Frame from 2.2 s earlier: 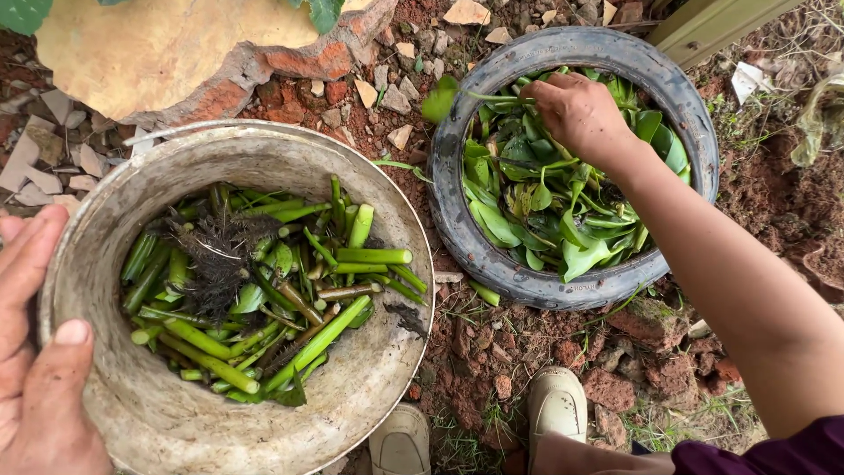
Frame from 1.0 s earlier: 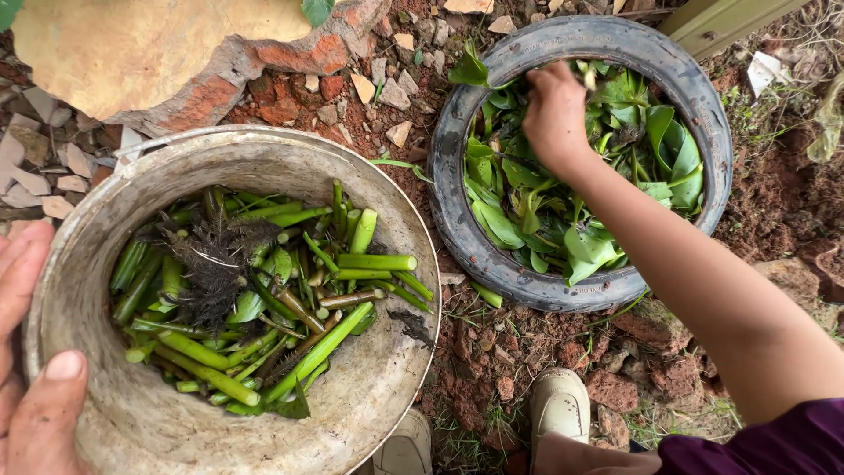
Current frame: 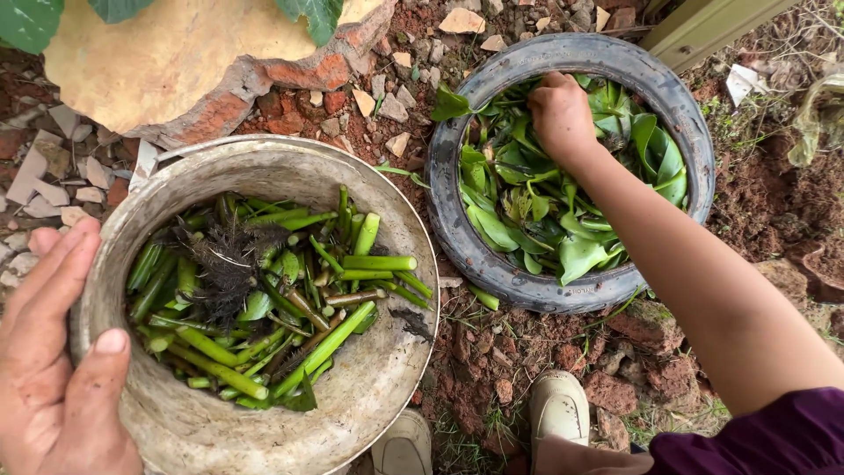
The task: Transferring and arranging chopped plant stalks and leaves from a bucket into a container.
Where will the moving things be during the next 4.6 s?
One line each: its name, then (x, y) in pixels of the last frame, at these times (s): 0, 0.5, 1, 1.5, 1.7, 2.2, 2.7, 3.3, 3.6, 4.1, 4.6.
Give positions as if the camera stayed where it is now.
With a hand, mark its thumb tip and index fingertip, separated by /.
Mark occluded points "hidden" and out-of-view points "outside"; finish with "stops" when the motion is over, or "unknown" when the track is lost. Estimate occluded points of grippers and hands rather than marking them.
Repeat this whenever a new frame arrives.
dirty white bucket: (256, 310) (256, 313) (254, 311) (257, 314) (255, 314) (264, 312) (267, 313) (272, 319) (272, 332) (276, 331) (291, 341)
pile of green leaves: (567, 185) (571, 186) (577, 180) (577, 178) (577, 180) (577, 178) (577, 179) (576, 184) (567, 189) (581, 186) (561, 212)
left hand: (117, 335)/(83, 243) (116, 333)/(80, 245) (109, 337)/(72, 245) (112, 337)/(78, 246) (111, 333)/(77, 245) (125, 331)/(93, 248) (126, 335)/(96, 247) (136, 325)/(106, 241) (138, 339)/(110, 257) (125, 332)/(103, 250) (184, 338)/(158, 264)
right hand: (532, 98)/(530, 98) (489, 111)/(480, 107) (506, 133)/(505, 143) (475, 189)/(474, 144) (482, 180)/(478, 161) (485, 154)/(502, 125) (473, 154)/(474, 166) (552, 204)/(552, 156) (525, 219)/(521, 176) (516, 193)/(505, 157) (480, 173)/(476, 146)

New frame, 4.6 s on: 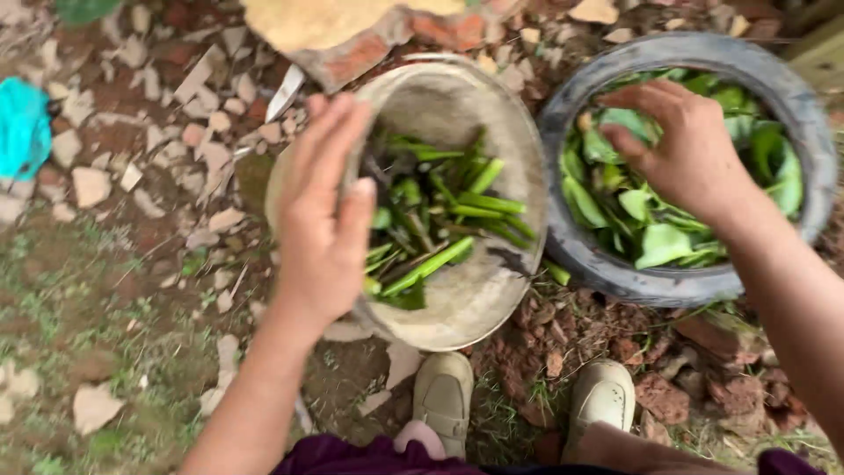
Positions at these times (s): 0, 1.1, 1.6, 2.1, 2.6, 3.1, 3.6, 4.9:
dirty white bucket: (442, 205) (438, 199) (410, 192) (343, 205) (363, 204) (432, 212) (424, 215) (389, 212)
handful of stalks and leaves: hidden (472, 194) (754, 121) (677, 131) stops
handful of chopped stalks: hidden hidden hidden hidden hidden (473, 242) (427, 232) (720, 203)
left hand: (366, 175)/(361, 109) (371, 173)/(362, 105) (325, 173)/(326, 101) (230, 222)/(229, 175) (261, 187)/(266, 114) (355, 196)/(347, 129) (361, 210)/(351, 141) (300, 225)/(293, 193)
right hand: (604, 127)/(605, 102) (498, 213)/(457, 200) (761, 172)/(803, 80) (738, 139)/(740, 114) (722, 193)/(720, 158) (569, 177)/(568, 157) (457, 238)/(407, 219) (722, 226)/(724, 158)

